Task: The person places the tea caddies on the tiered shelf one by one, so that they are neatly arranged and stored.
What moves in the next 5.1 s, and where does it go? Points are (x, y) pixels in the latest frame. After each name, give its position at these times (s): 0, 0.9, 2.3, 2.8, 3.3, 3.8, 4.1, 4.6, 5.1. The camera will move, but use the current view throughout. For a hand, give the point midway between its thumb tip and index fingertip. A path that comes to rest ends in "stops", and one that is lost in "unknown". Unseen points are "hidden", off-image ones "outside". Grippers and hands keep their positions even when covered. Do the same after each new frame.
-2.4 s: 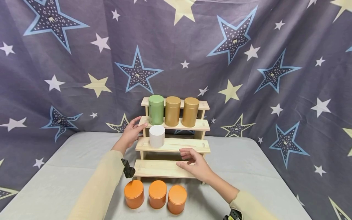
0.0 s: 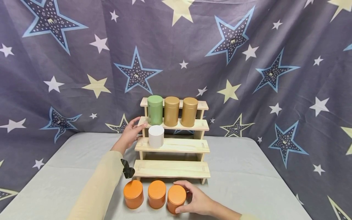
orange tea caddy: (177, 199) (181, 189) (187, 165) (187, 157) (188, 147) (189, 141) (188, 140) stops
right hand: (172, 194) (176, 182) (182, 160) (183, 151) (184, 141) (184, 136) (184, 135) stops

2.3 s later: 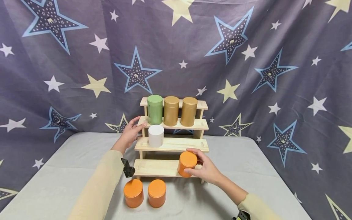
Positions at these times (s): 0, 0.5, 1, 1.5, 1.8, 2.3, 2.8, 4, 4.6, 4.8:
orange tea caddy: (187, 164) (187, 156) (188, 146) (188, 140) (188, 139) stops
right hand: (182, 159) (182, 151) (183, 141) (184, 135) (184, 134) (183, 132) (183, 132) (183, 132) (187, 133) (190, 133)

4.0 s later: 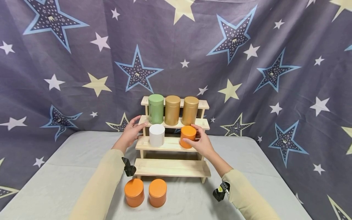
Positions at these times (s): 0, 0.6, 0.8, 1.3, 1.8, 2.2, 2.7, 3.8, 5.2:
right hand: (184, 131) (189, 133) (191, 133) (194, 141) (190, 149) (186, 155) (180, 165) (167, 181) (153, 186)

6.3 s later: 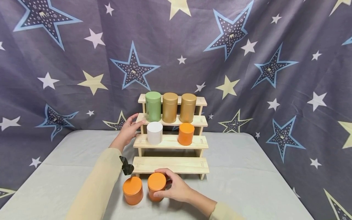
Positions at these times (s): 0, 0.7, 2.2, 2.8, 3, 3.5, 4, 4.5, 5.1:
orange tea caddy: (157, 187) (157, 183) (156, 160) stops
right hand: (152, 180) (153, 177) (151, 154) (152, 152) (152, 152) (153, 152) (153, 153) (153, 153) (157, 154)

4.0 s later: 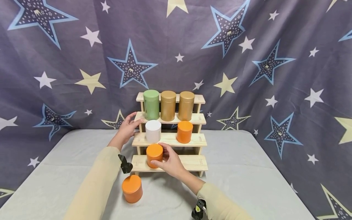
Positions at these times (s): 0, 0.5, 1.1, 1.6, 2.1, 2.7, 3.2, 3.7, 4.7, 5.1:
right hand: (152, 151) (152, 151) (156, 152) (159, 157) (155, 166) (147, 181) (140, 184) (136, 184) (130, 185) (127, 183)

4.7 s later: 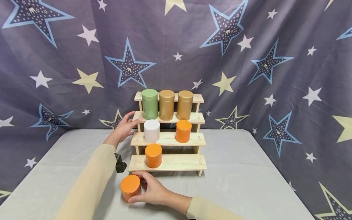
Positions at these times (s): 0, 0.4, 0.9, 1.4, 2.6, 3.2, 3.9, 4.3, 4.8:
orange tea caddy: (131, 189) (131, 189) (131, 189) (132, 188) (143, 190) (151, 188) (161, 182) (165, 178) (171, 172)
right hand: (128, 185) (126, 183) (125, 183) (126, 183) (137, 185) (145, 183) (154, 177) (159, 173) (165, 167)

